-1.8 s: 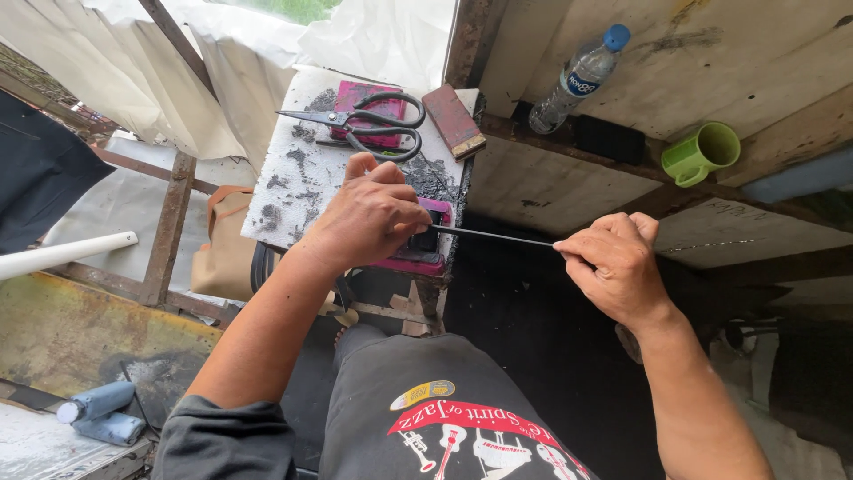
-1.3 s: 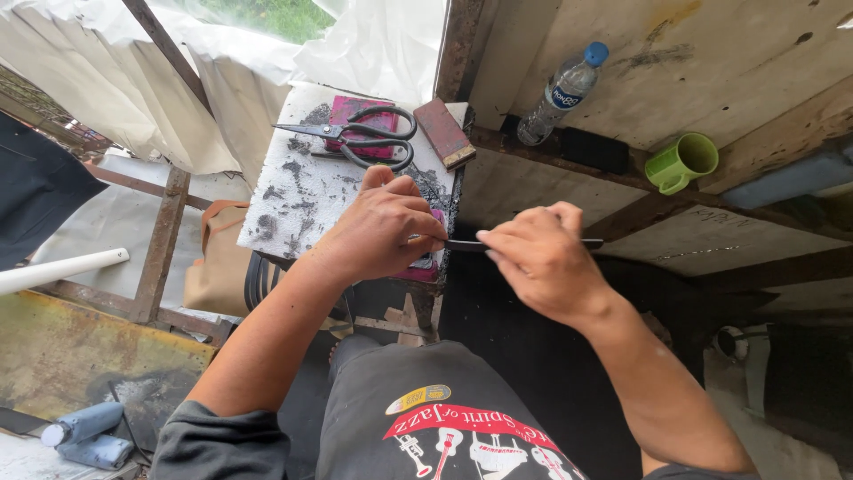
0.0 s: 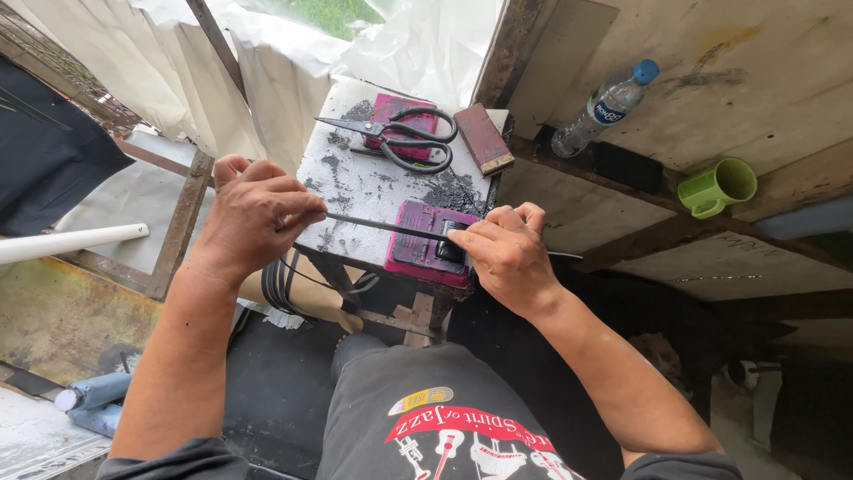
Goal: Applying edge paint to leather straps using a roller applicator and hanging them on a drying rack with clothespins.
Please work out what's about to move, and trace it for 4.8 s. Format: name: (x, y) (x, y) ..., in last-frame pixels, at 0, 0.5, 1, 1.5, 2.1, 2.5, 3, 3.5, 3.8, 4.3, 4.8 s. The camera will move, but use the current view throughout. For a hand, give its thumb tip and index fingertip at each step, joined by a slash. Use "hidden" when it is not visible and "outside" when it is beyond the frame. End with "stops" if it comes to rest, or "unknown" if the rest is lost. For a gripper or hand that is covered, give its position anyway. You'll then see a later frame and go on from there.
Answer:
black leather strap: (389, 227) (438, 239) (501, 250) (518, 265) (504, 267) (435, 247) (393, 226) (407, 230) (436, 236) (490, 245) (519, 258)
left hand: (323, 210)/(325, 208) (377, 222)/(375, 222) (429, 234)/(429, 234) (467, 249)/(466, 245) (477, 268)/(486, 256) (356, 252)/(371, 244) (314, 206)/(321, 200) (332, 213)/(334, 211) (364, 217)/(361, 216) (413, 228)/(409, 227) (445, 236)/(444, 236)
right hand: (466, 237)/(453, 241) (517, 248)/(503, 254) (570, 266)/(563, 269) (578, 276)/(570, 267) (533, 260)/(515, 261) (516, 243)/(503, 245) (477, 241)/(471, 241) (497, 244)/(484, 247) (527, 251)/(514, 253) (574, 262)/(567, 263) (598, 269)/(590, 266)

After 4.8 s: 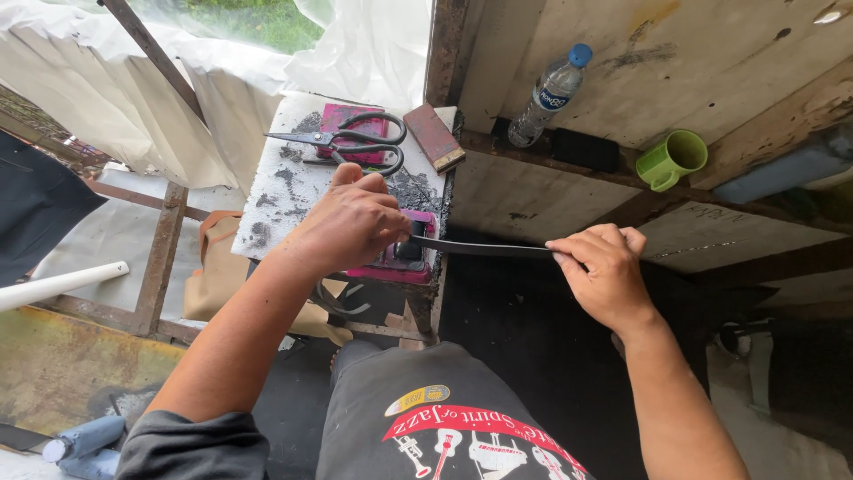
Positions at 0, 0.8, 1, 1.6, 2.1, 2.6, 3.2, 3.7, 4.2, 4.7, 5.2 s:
black leather strap: (480, 249) (454, 251) (426, 249) (354, 230) (367, 232) (423, 236) (478, 240) (492, 245) (463, 240) (387, 233) (367, 231)
left hand: (404, 236)/(403, 236) (413, 254)/(422, 243) (363, 261)/(374, 252) (272, 219)/(276, 213) (292, 221)/(293, 216) (348, 226)/(346, 225) (397, 234)/(397, 233) (426, 236)/(423, 231) (438, 238)/(435, 229) (316, 230)/(316, 223) (301, 222)/(300, 217)
right hand: (559, 251)/(551, 250) (495, 242)/(476, 245) (485, 237)/(471, 241) (453, 236)/(435, 235) (466, 238)/(448, 239) (517, 243)/(501, 244) (568, 249)/(558, 248) (576, 252)/(562, 247) (496, 239)/(482, 235) (471, 234)/(461, 230) (450, 237)/(438, 236)

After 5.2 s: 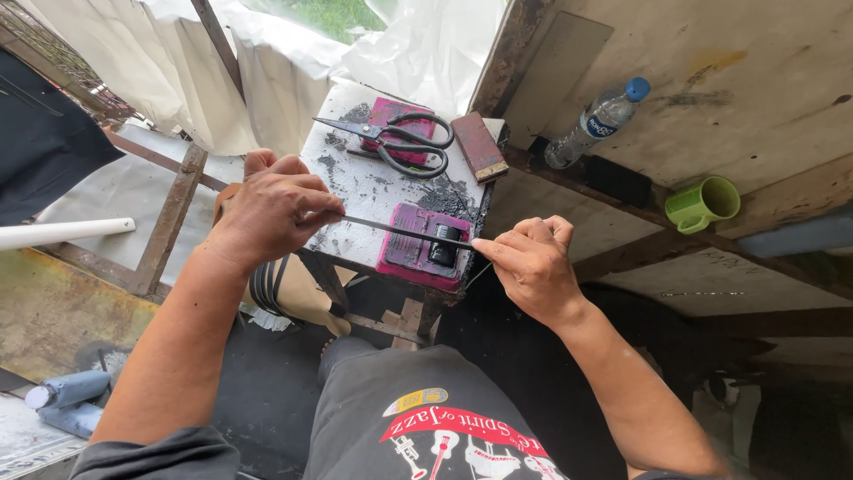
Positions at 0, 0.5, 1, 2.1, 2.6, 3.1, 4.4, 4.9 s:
black leather strap: (407, 232) (453, 243) (503, 254) (519, 259) (435, 236) (396, 225) (484, 249) (523, 257)
left hand: (343, 213)/(342, 207) (393, 227)/(384, 226) (432, 236)/(433, 238) (498, 250)/(498, 246) (353, 224)/(362, 219) (317, 200)/(319, 194) (407, 229)/(403, 226) (442, 237)/(443, 240)
right hand: (487, 250)/(476, 248) (532, 259)/(521, 259) (580, 274)/(572, 273) (549, 260)/(533, 255) (520, 249)/(511, 247) (495, 247)/(477, 244) (576, 274)/(563, 273) (603, 285)/(595, 277)

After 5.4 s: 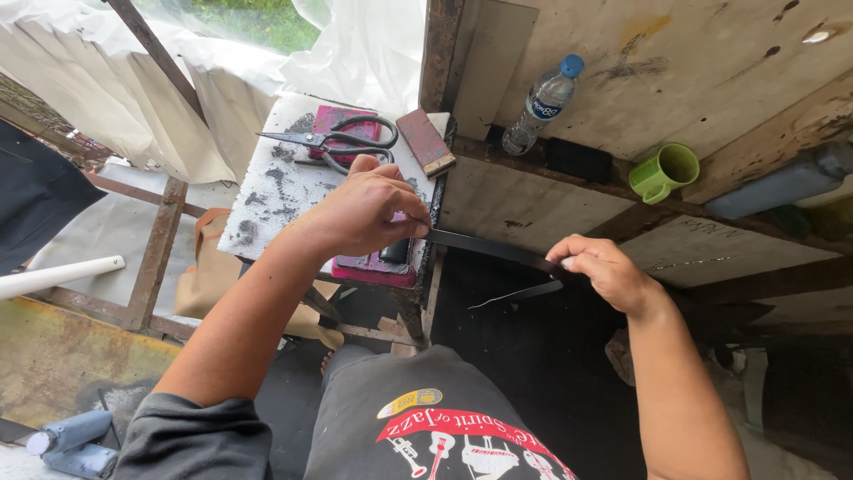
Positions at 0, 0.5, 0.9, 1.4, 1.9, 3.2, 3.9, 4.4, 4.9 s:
black leather strap: (490, 248) (456, 236) (386, 227) (347, 229) (383, 237) (486, 246) (473, 247) (409, 235) (375, 232)
left hand: (431, 236)/(428, 229) (392, 219)/(388, 212) (323, 210)/(322, 208) (289, 215)/(286, 214) (329, 225)/(324, 224) (423, 230)/(418, 226) (439, 238)/(434, 232) (338, 229)/(336, 223) (320, 219)/(315, 222)
right hand: (567, 262)/(548, 264) (522, 256)/(508, 249) (456, 244)/(446, 236) (425, 241)/(407, 238) (460, 244)/(442, 246) (554, 260)/(544, 254) (514, 248)/(500, 244) (482, 244)/(472, 239) (454, 239)/(436, 239)

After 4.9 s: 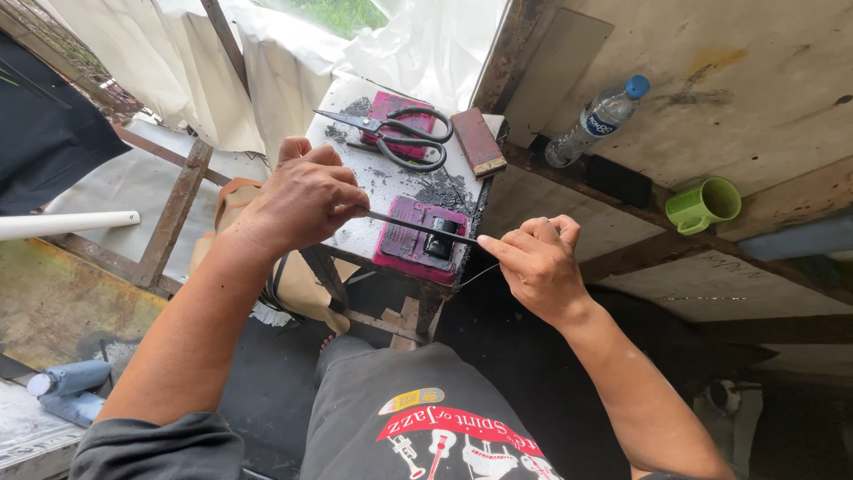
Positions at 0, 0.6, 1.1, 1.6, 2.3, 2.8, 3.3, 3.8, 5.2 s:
black leather strap: (422, 228) (474, 242) (514, 255) (537, 263) (554, 254) (550, 227) (538, 233) (551, 231) outside
left hand: (370, 207)/(364, 210) (412, 222)/(407, 224) (449, 235)/(447, 238) (469, 242)/(467, 243) (471, 235)/(468, 239) (453, 218)/(450, 222) (440, 218)/(439, 222) (458, 230)/(457, 231) outside
right hand: (500, 246)/(482, 243) (548, 262)/(532, 259) (593, 277)/(576, 275) (619, 285)/(602, 282) (664, 263)/(631, 271) (655, 243)/(616, 255) (619, 241)/(589, 254) (629, 252)/(606, 258) (851, 332)/(834, 304)

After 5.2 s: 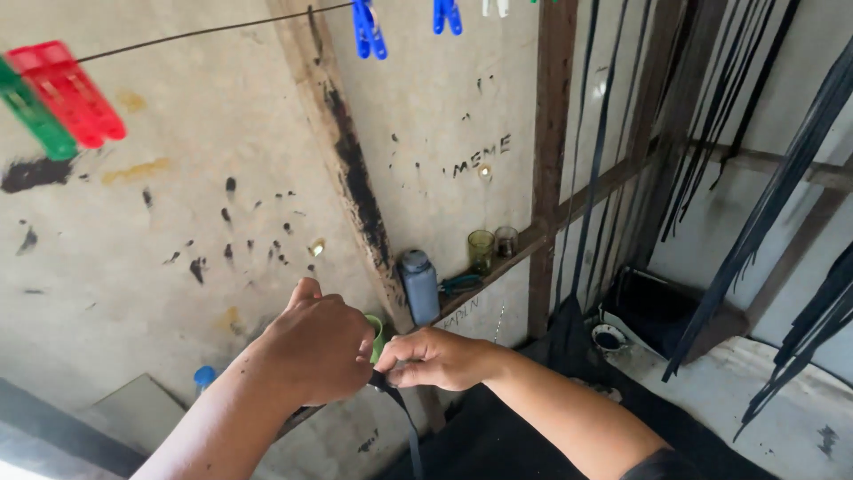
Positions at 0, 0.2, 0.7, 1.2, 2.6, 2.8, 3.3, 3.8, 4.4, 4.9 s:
black leather strap: (400, 403) (427, 380) (458, 300) (503, 232) (535, 149) (535, 149) (543, 149) (545, 148) (537, 154) (541, 159)
left hand: (355, 355)/(354, 374) (376, 332)/(378, 353) (424, 248)/(423, 219) (517, 82)/(547, 26) outside outside outside outside outside outside
right hand: (393, 379)/(376, 374) (405, 357)/(392, 349) (450, 268)/(442, 260) (491, 174)/(486, 167) (531, 76)/(529, 66) (531, 71)/(530, 59) (537, 57)/(535, 45) (537, 52)/(537, 39) (536, 80)/(530, 72) (541, 78)/(534, 67)

